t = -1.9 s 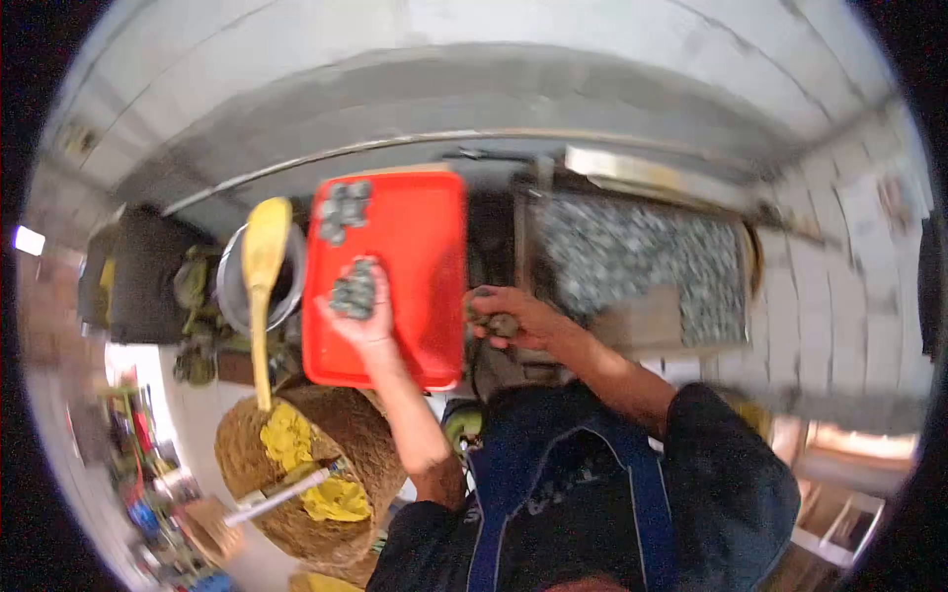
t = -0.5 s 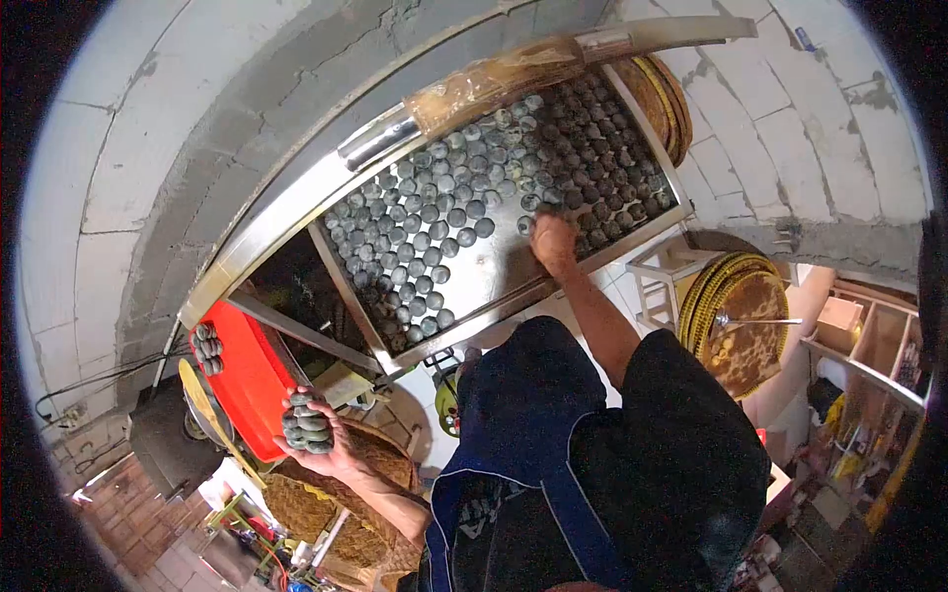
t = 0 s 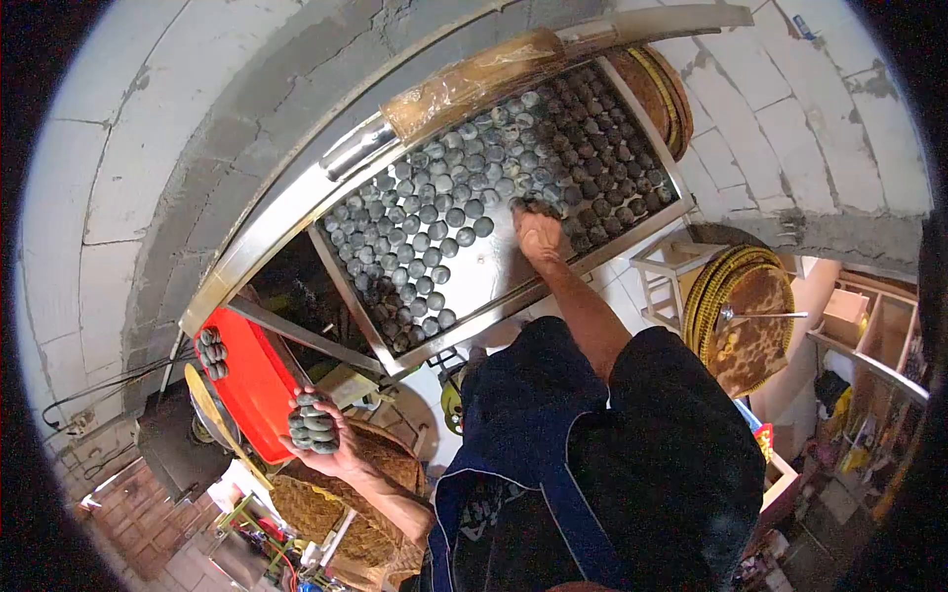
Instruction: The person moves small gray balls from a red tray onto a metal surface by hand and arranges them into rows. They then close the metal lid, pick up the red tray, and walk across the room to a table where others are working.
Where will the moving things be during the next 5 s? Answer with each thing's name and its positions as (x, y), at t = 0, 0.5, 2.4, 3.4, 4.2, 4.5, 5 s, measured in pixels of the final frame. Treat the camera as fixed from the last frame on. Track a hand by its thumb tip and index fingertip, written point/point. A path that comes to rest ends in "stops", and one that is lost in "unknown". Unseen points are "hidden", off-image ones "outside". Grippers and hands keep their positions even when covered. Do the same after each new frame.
bunch of gray dough balls: (313, 423) (318, 426) (459, 289) (418, 331) (413, 350) (450, 343) (420, 360)
left hand: (279, 437)/(289, 401) (286, 440)/(295, 405) (424, 269)/(455, 259) (390, 318)/(416, 310) (386, 341)/(411, 332) (432, 313)/(454, 315) (401, 345)/(422, 340)
right hand: (515, 223)/(523, 217) (512, 228)/(521, 211) (490, 282)/(484, 254) (518, 241)/(529, 229) (448, 292)/(452, 275) (456, 306)/(457, 287) (474, 264)/(476, 247)

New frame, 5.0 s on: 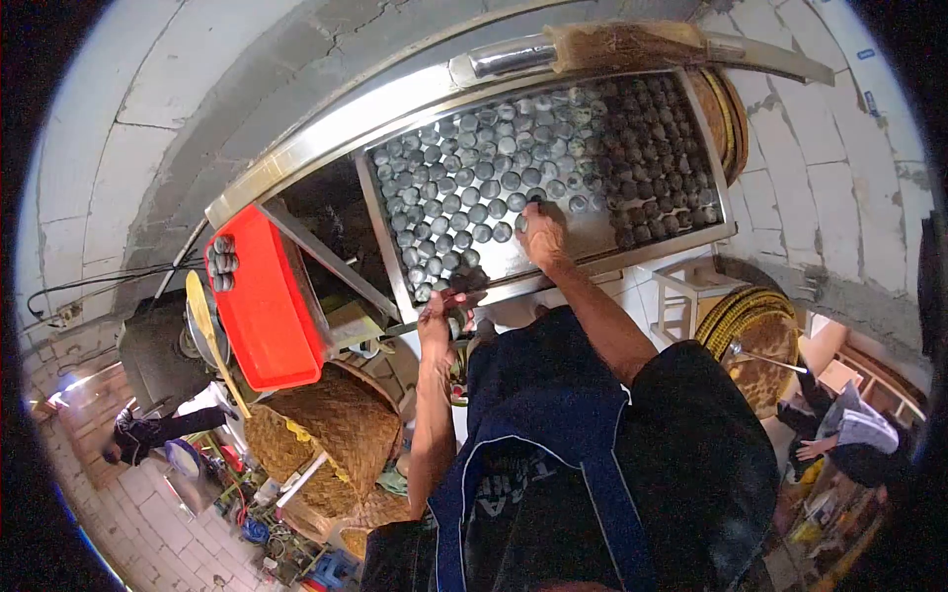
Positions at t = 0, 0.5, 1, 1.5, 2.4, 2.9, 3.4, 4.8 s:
left hand: (435, 291)/(454, 291) (412, 297)/(440, 304) (413, 301)/(438, 308) (431, 309)/(450, 298) (467, 317)/(479, 316) (432, 401)/(444, 400) (435, 401)/(446, 401) (443, 407)/(450, 405)
right hand: (520, 230)/(527, 214) (508, 257)/(504, 236) (531, 232)/(544, 215) (547, 222)/(558, 207) (498, 265)/(509, 248) (495, 277)/(499, 260) (507, 263)/(510, 251) (488, 270)/(499, 254)

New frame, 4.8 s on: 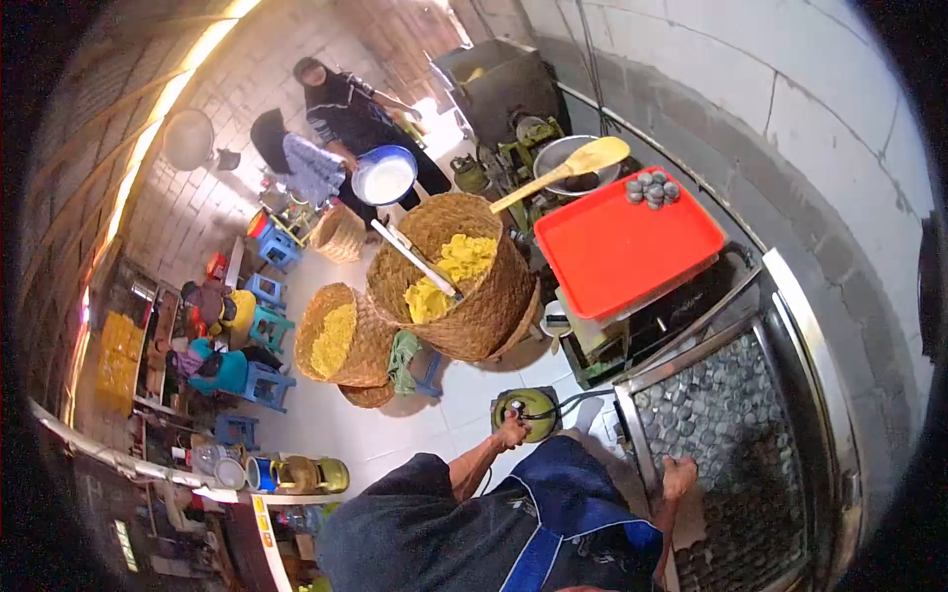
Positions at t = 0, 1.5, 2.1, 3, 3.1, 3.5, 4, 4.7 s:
left hand: (532, 425)/(530, 430) (521, 376)/(522, 381) (520, 365)/(521, 381) (366, 178)/(358, 187) (367, 178)/(360, 188) (374, 184)/(365, 192) (478, 224)/(492, 223) (563, 249)/(565, 249)
right hand: (668, 458)/(680, 464) (629, 391)/(633, 384) (603, 348)/(607, 340) (593, 342)/(600, 332) (592, 341)/(599, 331) (594, 340)/(599, 331) (602, 330)/(609, 322) (648, 195)/(664, 203)

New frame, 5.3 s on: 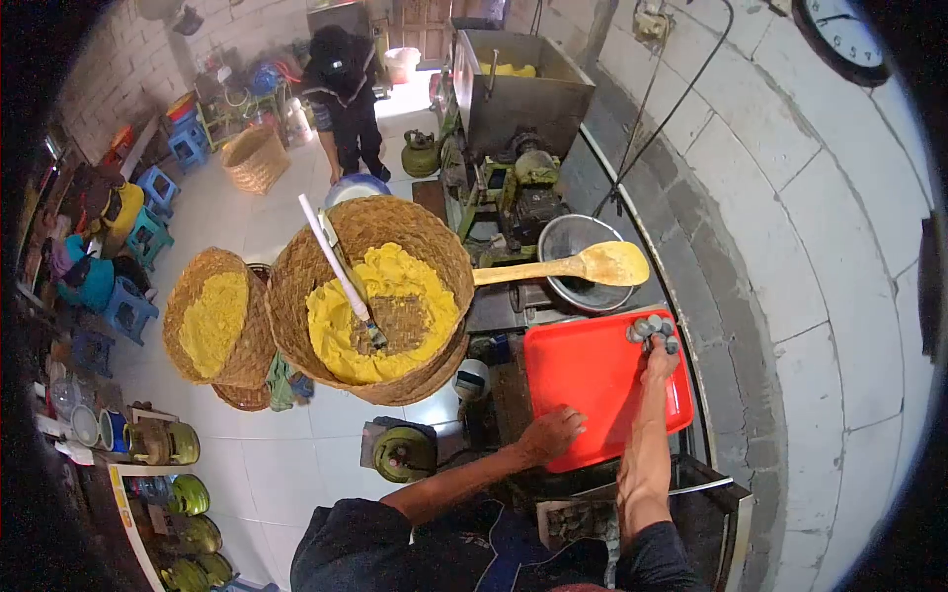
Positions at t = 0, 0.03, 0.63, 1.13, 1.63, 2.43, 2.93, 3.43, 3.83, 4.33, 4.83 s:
cluster of gray dough balls: (652, 333) (652, 332) (654, 330) (650, 361) (617, 384) (579, 392) (562, 401) (563, 399) (581, 368) (600, 365) (598, 362)
left hand: (581, 432)/(582, 421) (580, 431)/(581, 420) (580, 428)/(583, 418) (579, 423)/(579, 412) (586, 369)/(598, 382) (551, 357)/(577, 371) (551, 363)/(571, 383) (553, 364)/(579, 382) (565, 335)/(594, 352) (583, 333)/(604, 347) (582, 332)/(597, 345)
right hand: (654, 333)/(659, 335) (655, 334)/(659, 336) (655, 339)/(673, 343) (637, 355)/(651, 354) (622, 377)/(632, 373) (587, 410)/(597, 398) (648, 358)/(644, 360) (640, 321)/(636, 339) (619, 336)/(635, 338) (640, 350)/(635, 352) (651, 310)/(655, 328)

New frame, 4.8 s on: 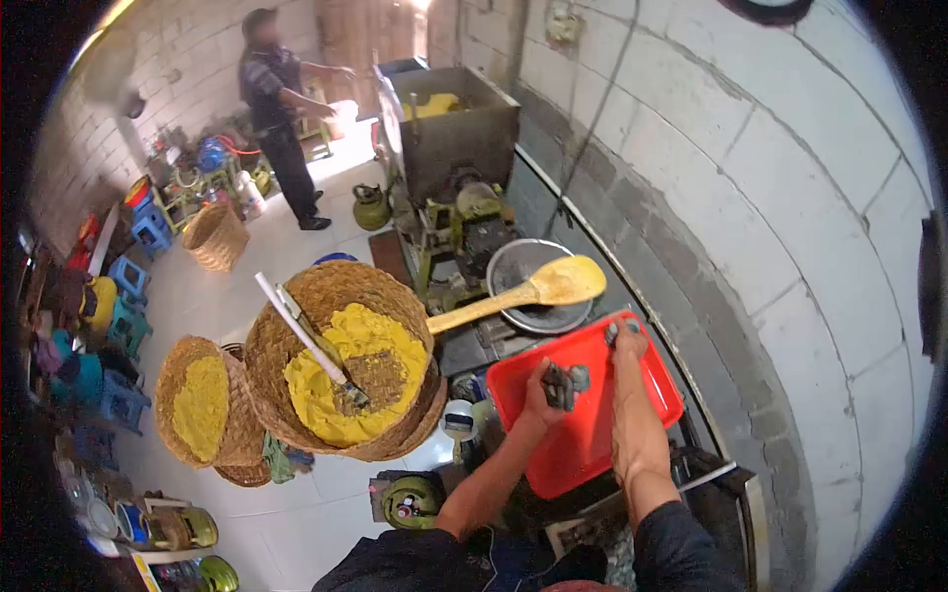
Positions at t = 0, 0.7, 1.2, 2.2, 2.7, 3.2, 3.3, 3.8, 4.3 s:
cluster of gray dough balls: (563, 385) (565, 384) (575, 440) (592, 560) (598, 563) (606, 566) (605, 564) (618, 569) (619, 569)
small stack of gray dough balls: (621, 330) (620, 375) (623, 584) outside outside outside outside outside hidden
left hand: (543, 358)/(560, 368) (546, 359)/(566, 368) (560, 422)/(591, 413) (584, 553)/(606, 541) (596, 555)/(615, 542) (605, 558)/(624, 547) (604, 554)/(622, 546) (619, 558)/(636, 552) (621, 559)/(635, 552)
right hand: (615, 317)/(625, 332) (634, 368)/(629, 362) (629, 579)/(630, 569) outside stops

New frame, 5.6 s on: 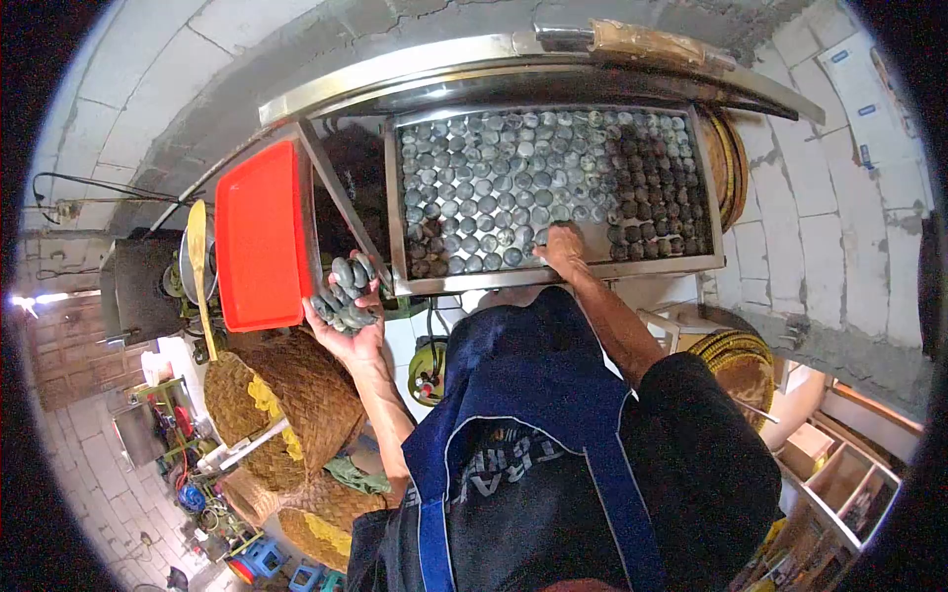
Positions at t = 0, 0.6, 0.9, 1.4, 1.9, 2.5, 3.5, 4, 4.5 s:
cluster of gray dough balls: (345, 295) (374, 286) (462, 258) (427, 272) (390, 289) (398, 281) (491, 259) (464, 276) (498, 268)
left hand: (303, 301)/(330, 271) (338, 277)/(365, 264) (433, 227)/(462, 231) (395, 245)/(431, 242) (352, 272)/(386, 259) (358, 262)/(392, 248) (478, 222)/(499, 228) (450, 244)/(469, 243) (493, 236)/(506, 244)
right hand: (535, 254)/(552, 241) (536, 244)/(544, 225) (494, 228)/(492, 216) (553, 235)/(570, 218) (562, 247)/(582, 228) (565, 250)/(579, 237) (545, 237)/(548, 227) (588, 233)/(598, 223) (556, 243)/(566, 231)

